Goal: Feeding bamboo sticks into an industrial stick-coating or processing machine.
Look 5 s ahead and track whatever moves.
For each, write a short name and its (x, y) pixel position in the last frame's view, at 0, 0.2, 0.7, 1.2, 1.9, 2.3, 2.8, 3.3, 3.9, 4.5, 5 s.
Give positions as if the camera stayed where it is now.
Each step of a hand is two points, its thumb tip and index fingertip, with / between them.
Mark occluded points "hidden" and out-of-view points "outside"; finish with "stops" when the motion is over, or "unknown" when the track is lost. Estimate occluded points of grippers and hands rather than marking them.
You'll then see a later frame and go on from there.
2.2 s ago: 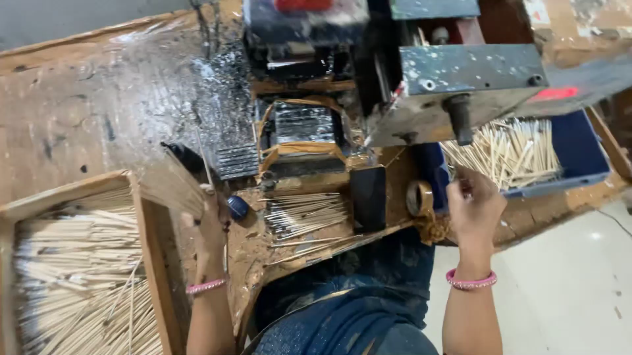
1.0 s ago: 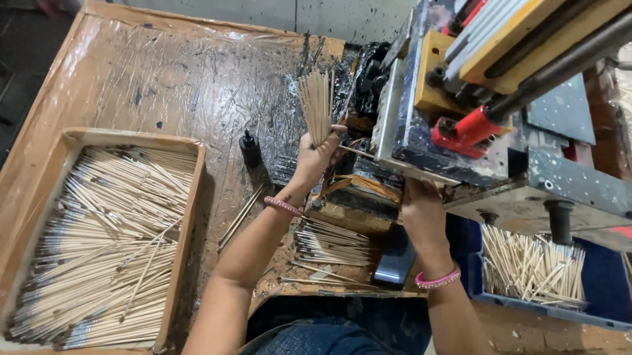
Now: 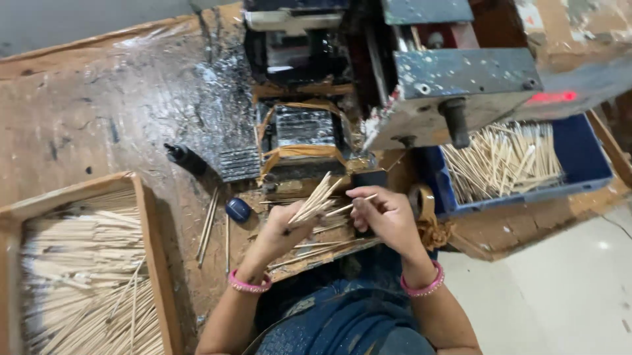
bundle of bamboo sticks: (312, 202) (247, 163) (209, 96) (195, 110) (322, 208) (192, 104) (208, 96) (228, 249) (248, 185) (207, 90) (192, 136)
bamboo stick: (348, 206) (305, 182) (282, 119) (282, 117) hidden hidden hidden hidden hidden hidden hidden
bamboo stick: hidden hidden hidden hidden (349, 208) (266, 127) (260, 119) (422, 152) hidden hidden hidden
bamboo stick: hidden hidden hidden hidden hidden hidden hidden hidden (311, 197) (283, 116) (293, 127)
left hand: (313, 222)/(319, 216) (264, 182)/(273, 182) (239, 111)/(247, 102) (227, 114)/(236, 106) (315, 221)/(322, 214) (227, 118)/(236, 118) (238, 110)/(246, 101) (249, 244)/(256, 245) (267, 202)/(274, 204) (238, 106)/(247, 96) (224, 137)/(232, 126)
right hand: (365, 199)/(359, 191) (345, 174)/(339, 169) (327, 139)/(315, 116) (331, 126)/(324, 111) (356, 208)/(351, 204) (313, 137)/(291, 125) (331, 134)/(324, 115) (433, 166)/(434, 158) (340, 192)/(338, 185) (334, 138)/(323, 113) (337, 137)/(331, 128)

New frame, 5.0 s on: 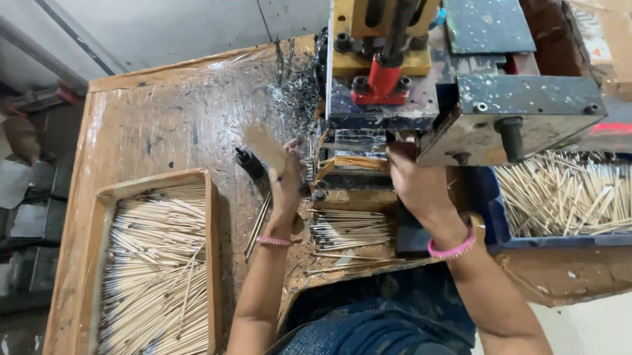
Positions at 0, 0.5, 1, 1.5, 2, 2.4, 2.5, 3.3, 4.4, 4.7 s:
bundle of bamboo sticks: (266, 148) (363, 214) (276, 111) (283, 109) (265, 158) (319, 199) (366, 219) (286, 109) (358, 228) (271, 139)
bamboo stick: hidden (390, 215) (336, 139) (325, 134) (386, 168) hidden hidden hidden hidden hidden
bamboo stick: hidden hidden hidden hidden hidden (355, 198) (395, 225) (329, 134) hidden hidden
bamboo stick: hidden hidden hidden hidden hidden hidden hidden hidden (387, 225) (339, 159)
left hand: (292, 151)/(299, 143) (363, 226)/(366, 230) (299, 131)/(303, 143) (308, 127)/(309, 140) (284, 168)/(285, 157) (335, 213)/(342, 214) (366, 231)/(370, 229) (310, 126)/(313, 133) (354, 234)/(359, 235) (300, 156)/(301, 167)
right hand: (396, 160)/(390, 151) (426, 229)/(423, 211) (378, 150)/(365, 134) (393, 159)/(388, 144) (420, 179)/(417, 168) (459, 223)/(462, 207) (413, 223)/(407, 212) (389, 156)/(383, 138) (395, 225)/(391, 221) (379, 168)/(368, 156)

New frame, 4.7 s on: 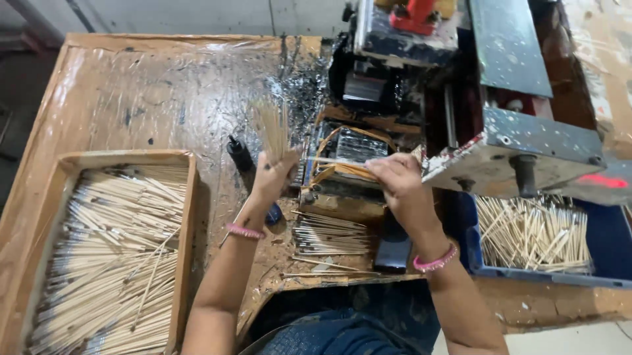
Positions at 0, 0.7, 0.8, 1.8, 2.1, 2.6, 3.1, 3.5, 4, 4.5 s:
bundle of bamboo sticks: (272, 130) (294, 108) (284, 122) (281, 117) (295, 101) (295, 108) (274, 179) (312, 170) (294, 100) (286, 138)
bamboo stick: (339, 162) (352, 139) (351, 140) hidden hidden hidden hidden hidden hidden hidden
bamboo stick: hidden hidden hidden (347, 153) (349, 136) (350, 134) hidden hidden hidden hidden
bamboo stick: hidden hidden hidden hidden hidden hidden hidden (359, 201) (348, 134) (348, 130)
left hand: (299, 153)/(297, 164) (315, 127)/(314, 137) (305, 136)/(312, 145) (303, 136)/(301, 149) (316, 121)/(315, 130) (310, 123)/(313, 136) (305, 199)/(308, 202) (318, 195)/(322, 200) (315, 121)/(312, 132) (302, 154)/(302, 171)
right hand: (378, 177)/(370, 164) (393, 156)/(389, 137) (395, 155)/(396, 154) (387, 178)/(371, 160) (382, 164)/(380, 139) (393, 148)/(388, 128) (477, 236)/(491, 227) (395, 206)/(395, 197) (385, 159)/(380, 139) (388, 148)/(384, 136)

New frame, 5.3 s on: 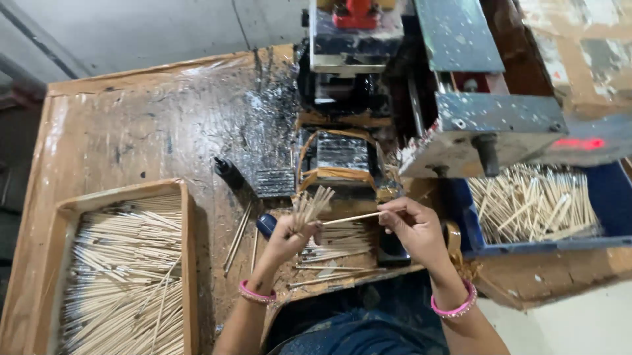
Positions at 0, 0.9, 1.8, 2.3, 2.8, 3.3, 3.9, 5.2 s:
bundle of bamboo sticks: (309, 210) (270, 120) (345, 221) (265, 120) (269, 119) (243, 198) (266, 157) (269, 240)
bamboo stick: (351, 218) (310, 142) hidden hidden hidden hidden hidden hidden
bamboo stick: hidden hidden (377, 218) (326, 140) (311, 140) (481, 206) hidden hidden
left hand: (318, 226)/(323, 230) (293, 134)/(293, 145) (342, 231)/(349, 233) (288, 133)/(291, 144) (291, 134)/(292, 147) (262, 200)/(264, 201) (283, 171)/(290, 178) (275, 241)/(283, 240)
right hand: (383, 213)/(378, 208) (369, 147)/(363, 128) (391, 220)/(385, 211) (363, 154)/(353, 140) (370, 148)/(359, 128) (483, 220)/(485, 213) (363, 181)/(355, 169) (468, 218)/(482, 205)

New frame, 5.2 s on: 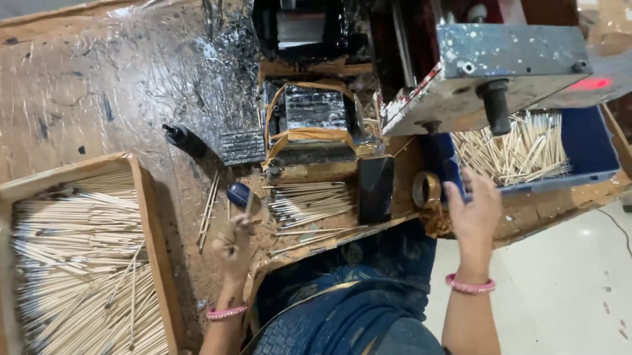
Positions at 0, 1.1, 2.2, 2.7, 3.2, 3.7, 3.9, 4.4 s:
bundle of bamboo sticks: (235, 225) (222, 81) (210, 236) (244, 230) (245, 168) (217, 75) (219, 78) (218, 84)
bamboo stick: hidden (280, 108) (304, 231) hidden hidden hidden hidden hidden
bamboo stick: hidden hidden hidden hidden (302, 193) (294, 100) stops
left hand: (243, 224)/(251, 223) (252, 102)/(256, 113) (250, 237)/(257, 245) (265, 234)/(270, 225) (261, 190)/(267, 198) (248, 90)/(256, 107) (245, 93)/(257, 98) (246, 94)/(259, 100)
right hand: (450, 184)/(466, 169) (350, 131)/(343, 112) (350, 217)/(348, 217) (455, 201)/(468, 188) (344, 200)/(337, 194) (346, 123)/(330, 95) (354, 127)/(336, 96) (348, 121)/(336, 96)

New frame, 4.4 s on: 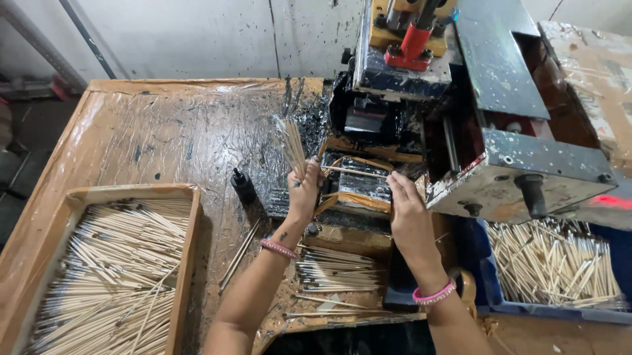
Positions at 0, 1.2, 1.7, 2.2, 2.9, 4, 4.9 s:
bundle of bamboo sticks: (293, 150) (341, 251) (283, 153) (307, 133) (258, 258) (306, 130) (292, 212)
bamboo stick: hidden hidden (340, 186) (356, 169) (506, 261) hidden hidden
left hand: (312, 161)/(321, 168) (338, 268)/(343, 274) (300, 169)/(301, 188) (325, 151)/(322, 168) (266, 271)/(270, 265) (320, 153)/(331, 150) (303, 230)/(314, 230)
right hand: (396, 197)/(389, 175) (441, 286)/(446, 269) (385, 207)/(371, 188) (395, 194)/(388, 173) (506, 272)/(511, 263) (399, 195)/(391, 172) (501, 276)/(511, 264)

